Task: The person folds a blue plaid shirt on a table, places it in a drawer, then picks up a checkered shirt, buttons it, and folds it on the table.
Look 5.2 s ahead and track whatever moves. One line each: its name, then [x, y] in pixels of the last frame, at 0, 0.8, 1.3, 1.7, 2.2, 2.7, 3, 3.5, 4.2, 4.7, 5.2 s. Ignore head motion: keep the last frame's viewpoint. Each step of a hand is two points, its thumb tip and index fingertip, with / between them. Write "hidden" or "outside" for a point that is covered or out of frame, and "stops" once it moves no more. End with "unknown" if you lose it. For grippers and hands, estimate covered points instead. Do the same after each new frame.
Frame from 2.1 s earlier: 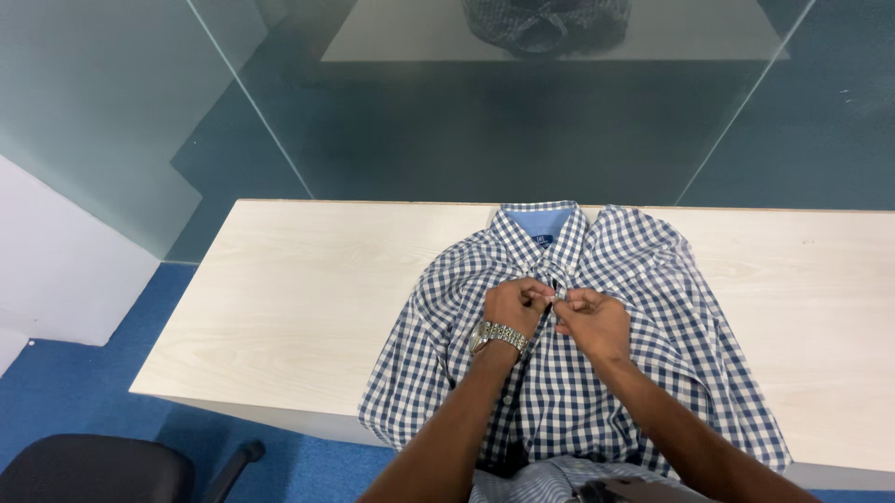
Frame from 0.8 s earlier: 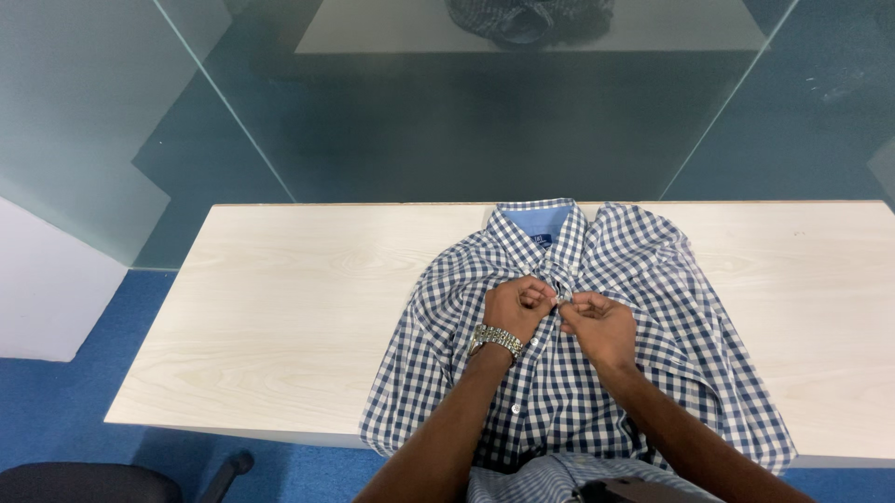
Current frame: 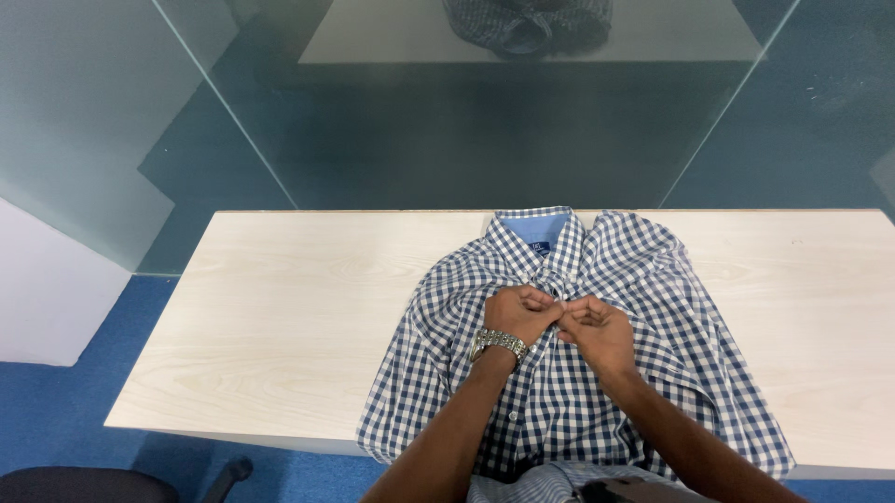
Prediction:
left hand: [557, 307]/[549, 306] [551, 297]/[541, 276] [548, 345]/[540, 336] [545, 350]/[537, 346] [559, 342]/[557, 339] [564, 345]/[564, 341] [566, 344]/[564, 339] [559, 343]/[557, 336] [570, 341]/[558, 340] [569, 322]/[560, 327] [571, 303]/[559, 305]
right hand: [559, 314]/[558, 312] [576, 289]/[568, 293] [592, 340]/[596, 321] [605, 343]/[617, 341] [581, 344]/[591, 352] [573, 356]/[576, 361] [576, 352]/[576, 359] [574, 351]/[572, 354] [574, 352]/[576, 351] [585, 330]/[579, 334] [577, 337]/[584, 320]

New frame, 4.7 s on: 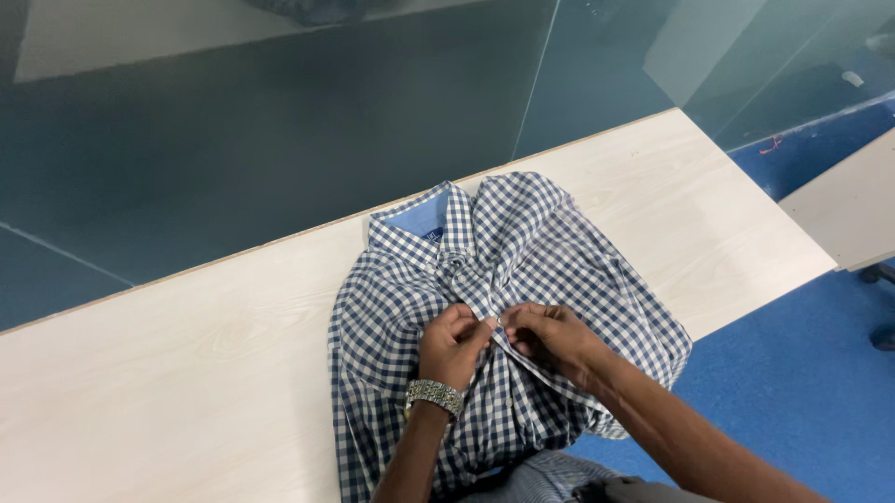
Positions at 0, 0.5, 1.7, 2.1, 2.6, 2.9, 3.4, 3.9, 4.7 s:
navy and white checkered shirt: [496, 331] [506, 331] [512, 336] stops
left hand: [492, 319]/[484, 325] [484, 295]/[474, 302] [505, 380]/[499, 381] [505, 382]/[495, 376] [514, 346]/[509, 347] [511, 360]/[502, 353] [511, 365]/[505, 357] [507, 363]/[500, 356] [507, 356]/[494, 360]
right hand: [508, 319]/[503, 325] [504, 330]/[504, 310] [533, 397]/[506, 337] [529, 359]/[530, 350] [533, 341]/[532, 336] [539, 341]/[537, 332] [527, 369]/[524, 348] [528, 367]/[520, 349] [518, 368]/[517, 354]

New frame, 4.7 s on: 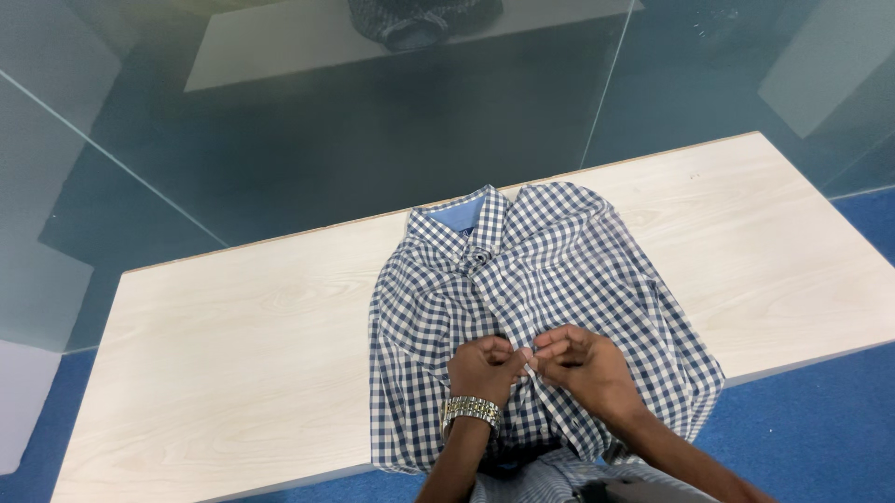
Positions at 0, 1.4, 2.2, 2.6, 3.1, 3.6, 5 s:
left hand: [527, 350]/[515, 353] [520, 293]/[501, 285] [503, 362]/[492, 357] [529, 392]/[531, 380] [539, 404]/[529, 398] [532, 363]/[529, 359] [554, 344]/[548, 336]
right hand: [534, 361]/[536, 349] [538, 293]/[528, 299] [536, 405]/[536, 364] [567, 386]/[573, 370] [574, 402]/[580, 384] [575, 357]/[571, 348] [568, 348]/[572, 330]

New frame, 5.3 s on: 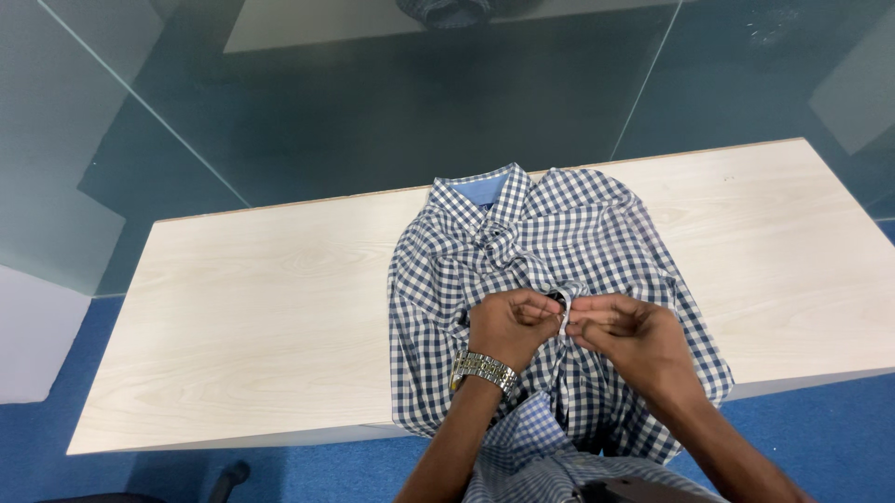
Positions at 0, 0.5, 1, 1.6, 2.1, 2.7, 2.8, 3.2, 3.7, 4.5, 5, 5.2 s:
navy and white checkered shirt: [554, 312] [555, 308] [555, 305] [547, 302] [545, 298] [559, 303] [558, 302] [551, 304] [557, 320] [567, 341] [571, 338] [580, 338]
left hand: [562, 318]/[556, 310] [561, 312]/[554, 314] [555, 310]/[535, 299] [557, 274]/[523, 256] [527, 320]/[492, 293] [393, 264]/[401, 244] [393, 259]/[395, 231] [536, 349]/[529, 327] [538, 330]/[527, 309] [567, 366]/[557, 362] [604, 382]/[588, 374] [605, 379]/[595, 370]
right hand: [579, 328]/[578, 312] [569, 324]/[574, 308] [572, 319]/[570, 308] [576, 232]/[570, 225] [574, 309]/[596, 259] [691, 228]/[694, 223] [685, 233]/[684, 229] [608, 296]/[617, 285] [584, 346]/[597, 317] [623, 322]/[625, 312] [628, 360]/[630, 356] [621, 369]/[623, 373]

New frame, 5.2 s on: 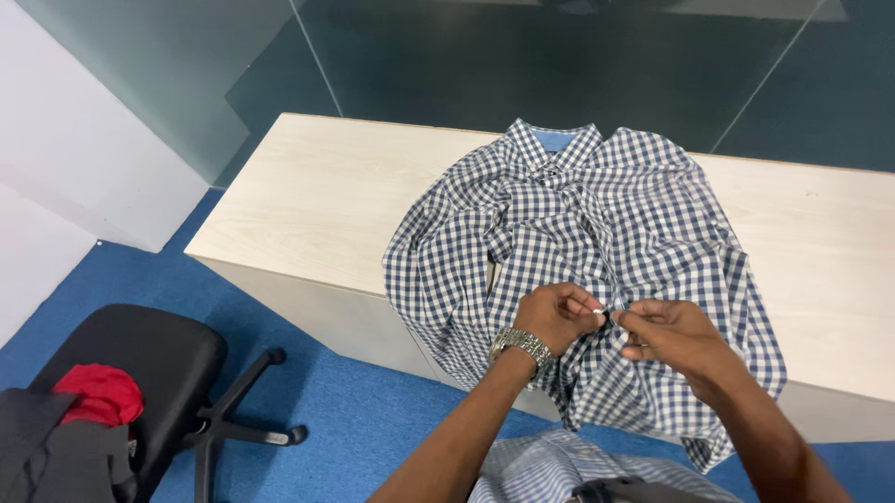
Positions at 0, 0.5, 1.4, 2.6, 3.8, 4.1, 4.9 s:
left hand: [597, 319]/[591, 310] [595, 315]/[591, 309] [596, 312]/[591, 304] [590, 323]/[588, 304] [570, 302]/[553, 291] [556, 337]/[548, 315] [574, 334]/[565, 323]
right hand: [616, 316]/[619, 326] [611, 317]/[624, 311] [619, 319]/[611, 317] [621, 292]/[625, 305] [627, 275]/[629, 264] [633, 314]/[652, 290] [671, 296]/[669, 308]

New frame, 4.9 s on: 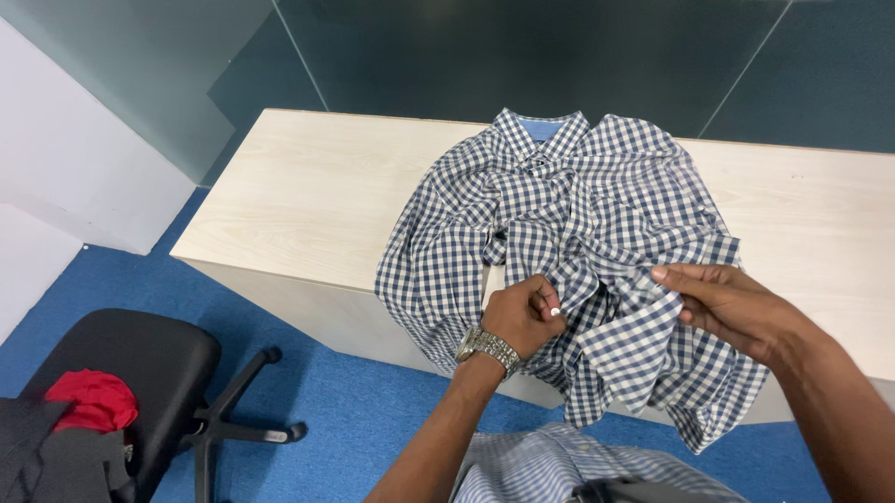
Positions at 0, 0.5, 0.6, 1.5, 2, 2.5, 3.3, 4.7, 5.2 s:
left hand: [561, 322]/[553, 312] [581, 303]/[579, 297] [581, 307]/[580, 300] [585, 314]/[586, 302] [593, 298]/[579, 296] [584, 301]/[573, 293] [528, 287]/[507, 291] [468, 203]/[438, 171] [501, 147]/[502, 169]
right hand: [656, 281]/[655, 294] [625, 309]/[628, 287] [621, 318]/[628, 289] [615, 305]/[610, 300] [598, 304]/[603, 283] [600, 305]/[603, 295] [684, 259]/[700, 229] [645, 201]/[676, 180] [609, 169]/[633, 190]

